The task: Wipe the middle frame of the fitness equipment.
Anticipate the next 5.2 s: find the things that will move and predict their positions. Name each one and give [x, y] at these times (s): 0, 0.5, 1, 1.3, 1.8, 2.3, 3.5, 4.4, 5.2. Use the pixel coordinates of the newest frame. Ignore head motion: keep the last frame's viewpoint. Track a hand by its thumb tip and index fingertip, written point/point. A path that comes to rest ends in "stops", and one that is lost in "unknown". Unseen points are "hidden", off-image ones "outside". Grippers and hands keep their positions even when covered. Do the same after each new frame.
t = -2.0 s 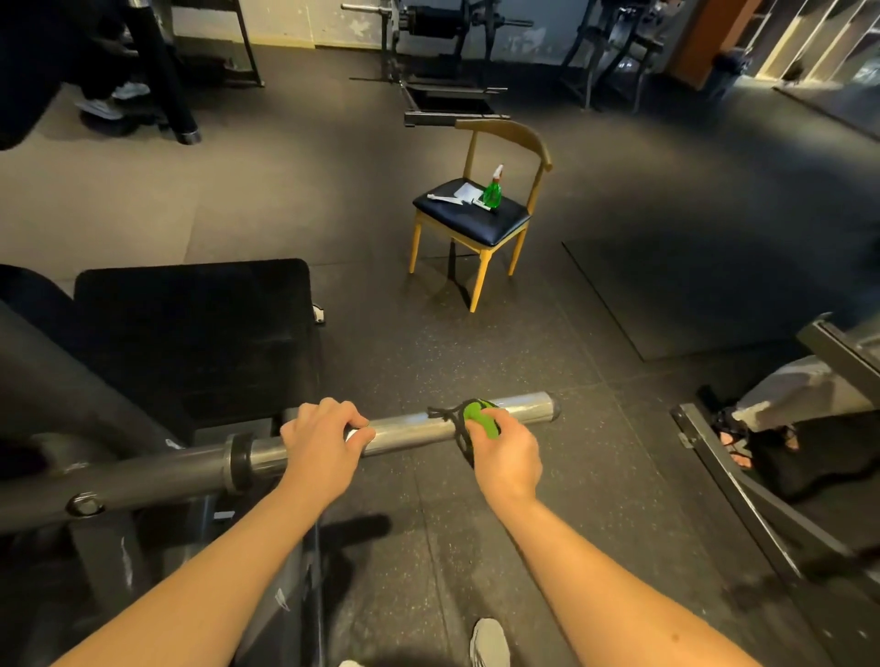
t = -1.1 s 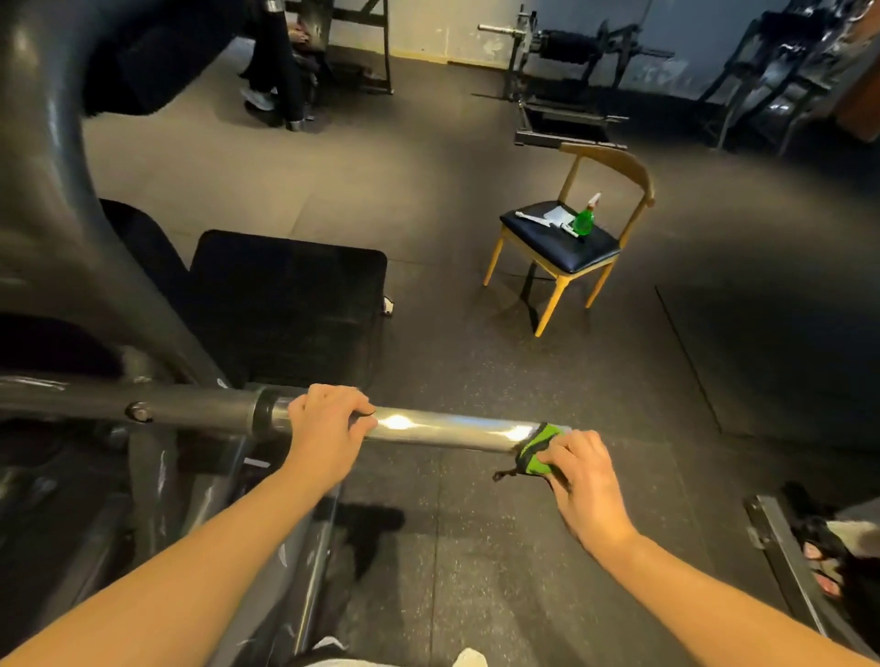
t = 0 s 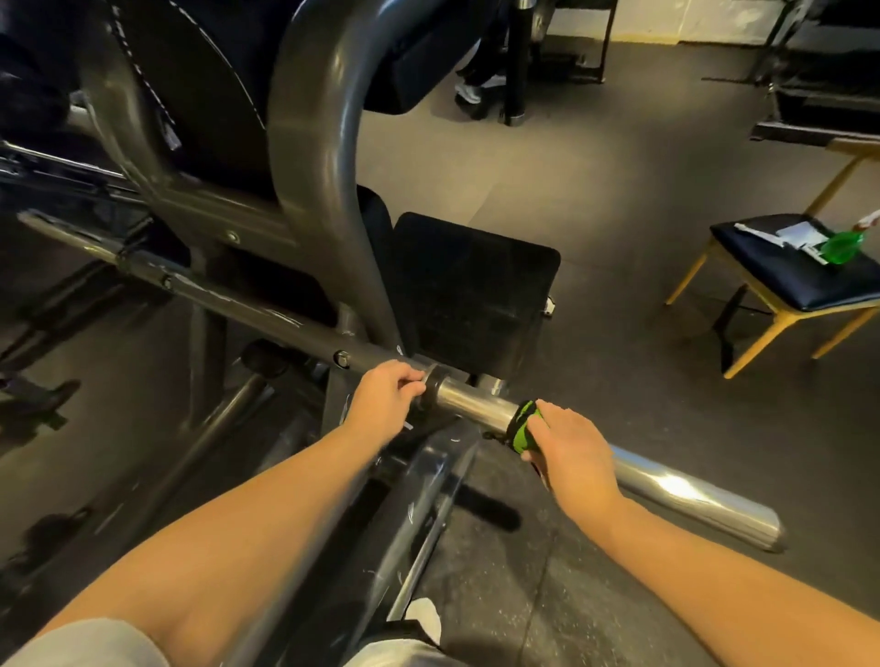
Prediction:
green and black cleaning cloth: [523, 428] [446, 403] [400, 382] [385, 375] [389, 377] [355, 365] [328, 332] [308, 317] [268, 295]
left hand: [417, 386]/[419, 381] [420, 384]/[423, 377] [351, 367]/[341, 346] [346, 357]/[342, 341] [324, 351]/[327, 338] [323, 350]/[328, 338] [337, 356]/[339, 333] [306, 331]/[317, 324] [272, 309]/[277, 311]
right hand: [540, 458]/[535, 452] [441, 407]/[456, 395] [403, 389]/[410, 364] [382, 372]/[391, 344] [401, 417]/[398, 373] [360, 377]/[362, 354] [366, 384]/[368, 354] [343, 369]/[349, 339] [343, 356]/[348, 326]

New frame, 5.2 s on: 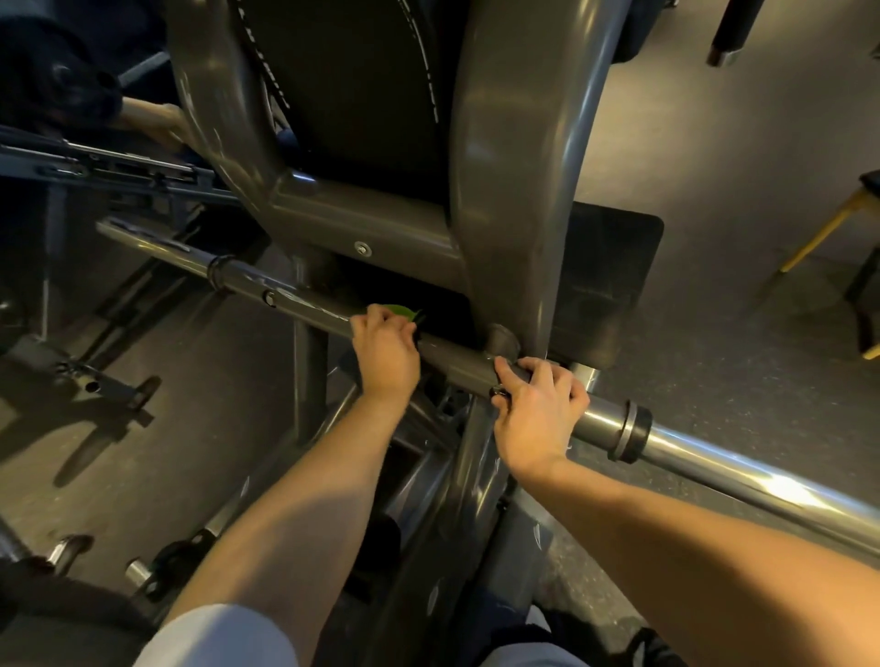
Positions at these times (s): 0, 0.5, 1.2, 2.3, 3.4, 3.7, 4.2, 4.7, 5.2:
green and black cleaning cloth: [397, 315] [400, 315] [387, 317] [349, 315] [327, 316] [304, 307] [339, 318] [320, 302] [373, 318]
left hand: [404, 332]/[408, 333] [405, 328]/[408, 331] [401, 337]/[402, 332] [362, 320]/[355, 320] [321, 306]/[316, 306] [290, 289]/[290, 290] [336, 306]/[332, 307] [338, 308]/[335, 311] [379, 316]/[374, 317]
right hand: [504, 392]/[504, 353] [502, 393]/[504, 353] [484, 390]/[488, 357] [473, 387]/[482, 351] stops

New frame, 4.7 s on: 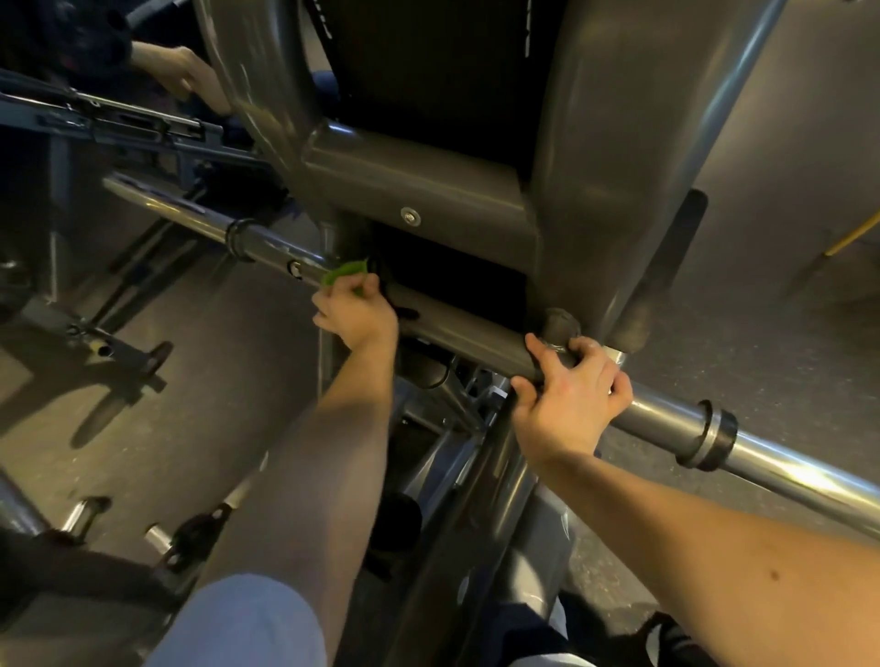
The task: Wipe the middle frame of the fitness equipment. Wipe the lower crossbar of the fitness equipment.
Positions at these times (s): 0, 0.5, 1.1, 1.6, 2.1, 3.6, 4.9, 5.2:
green and black cleaning cloth: [352, 275] [412, 295] [441, 309] [572, 378] [788, 571] outside [840, 336] [781, 340]
left hand: [371, 281]/[368, 285] [418, 293]/[413, 293] [462, 316]/[453, 320] [583, 394]/[583, 389] [751, 518]/[756, 510] outside [824, 349]/[819, 355] [771, 351]/[765, 360]
right hand: [523, 378]/[536, 337] [520, 382]/[533, 339] [530, 382]/[537, 336] [617, 434]/[600, 398] [819, 567]/[807, 524] outside [834, 307]/[828, 321] [777, 331]/[754, 333]

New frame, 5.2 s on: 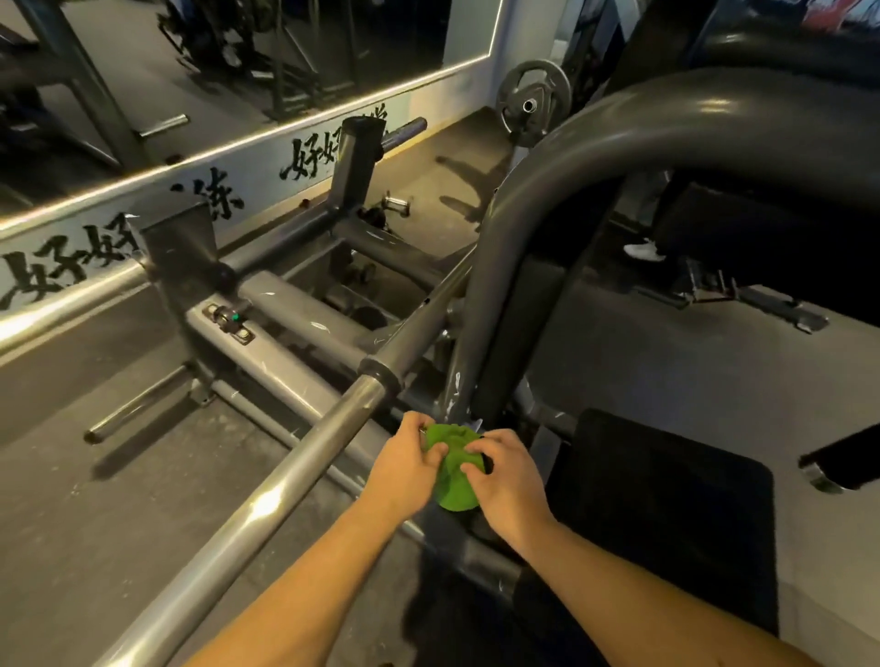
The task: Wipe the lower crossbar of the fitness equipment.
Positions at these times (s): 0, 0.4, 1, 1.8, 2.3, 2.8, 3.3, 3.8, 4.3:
green and black cleaning cloth: [454, 465] [472, 439] [468, 399] [460, 377] [477, 353] [457, 403] [452, 404] [463, 374] [463, 374]
left hand: [442, 444]/[434, 431] [458, 430]/[446, 431] [462, 393]/[460, 384] [465, 382]/[454, 363] [481, 356]/[472, 344] [459, 399]/[457, 398] [455, 401]/[453, 400] [466, 370]/[462, 371] [463, 372]/[458, 367]
right hand: [462, 464]/[463, 451] [487, 440]/[482, 427] [482, 397]/[481, 382] [485, 387]/[509, 373] [491, 389]/[512, 374] [499, 397]/[513, 373] [494, 400]/[510, 375] [497, 398]/[513, 377] [505, 397]/[516, 379]

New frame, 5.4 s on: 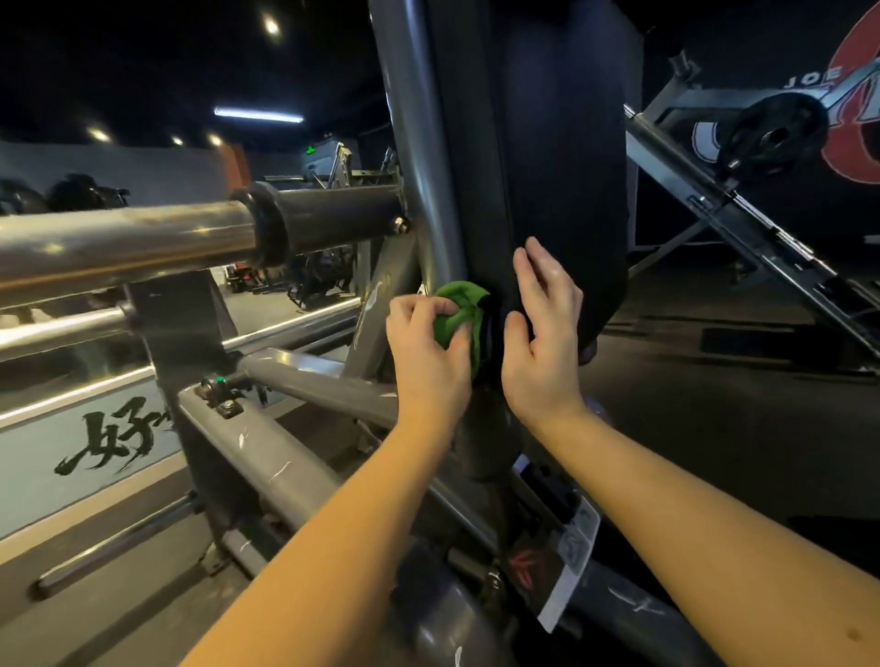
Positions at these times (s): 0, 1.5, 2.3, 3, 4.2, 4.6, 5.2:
green and black cleaning cloth: [462, 322] [454, 277] [501, 545] [498, 433] [505, 436] [495, 440] [473, 433]
left hand: [463, 326]/[456, 313] [457, 288]/[447, 276] [493, 526]/[494, 510] [486, 392]/[450, 371] [482, 402]/[468, 380] [473, 405]/[450, 374] [456, 394]/[445, 372]
right hand: [518, 314]/[524, 251] [522, 365]/[532, 313] [505, 507]/[499, 489] [504, 423]/[507, 410] [521, 408]/[522, 405] [505, 423]/[502, 405] [476, 417]/[486, 393]

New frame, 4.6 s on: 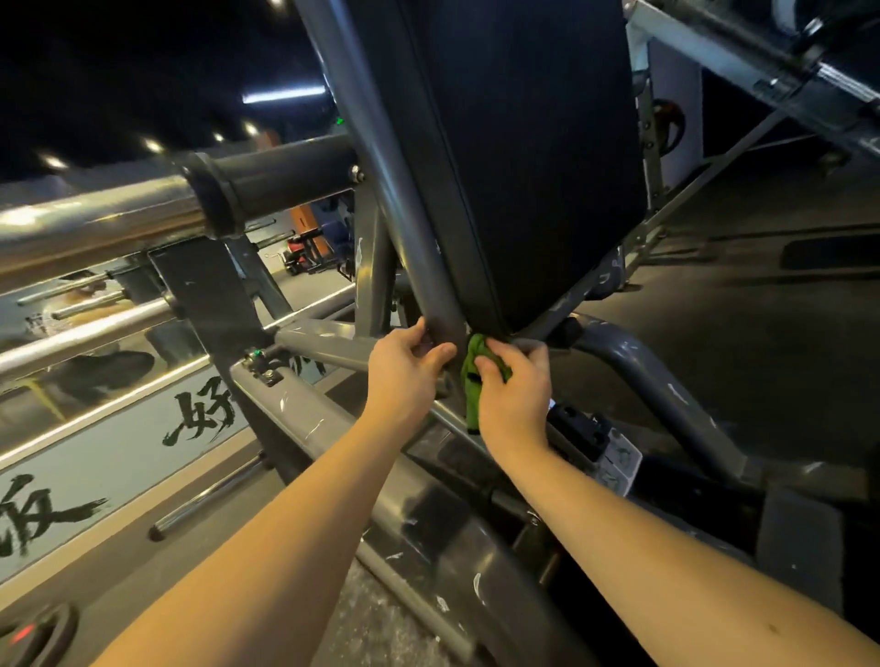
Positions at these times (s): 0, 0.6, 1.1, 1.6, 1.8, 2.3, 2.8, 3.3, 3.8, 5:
green and black cleaning cloth: [480, 378] [452, 373] [462, 397] [462, 402] [480, 422] [505, 489] [527, 463] [516, 339] [562, 305] [577, 292]
left hand: [454, 346]/[432, 319] [434, 337]/[427, 317] [434, 350]/[431, 328] [438, 372]/[438, 356] [446, 400]/[438, 375] [488, 457]/[487, 459] [519, 424]/[519, 432] [503, 393]/[452, 356] [507, 374]/[446, 359] [505, 373]/[443, 364]
right hand: [488, 360]/[486, 343] [452, 357]/[463, 332] [454, 391]/[471, 385] [453, 406]/[470, 410] [480, 419]/[472, 394] [517, 460]/[511, 450] [529, 458]/[532, 423] [521, 358]/[518, 334] [572, 320]/[565, 311] [570, 302]/[576, 302]

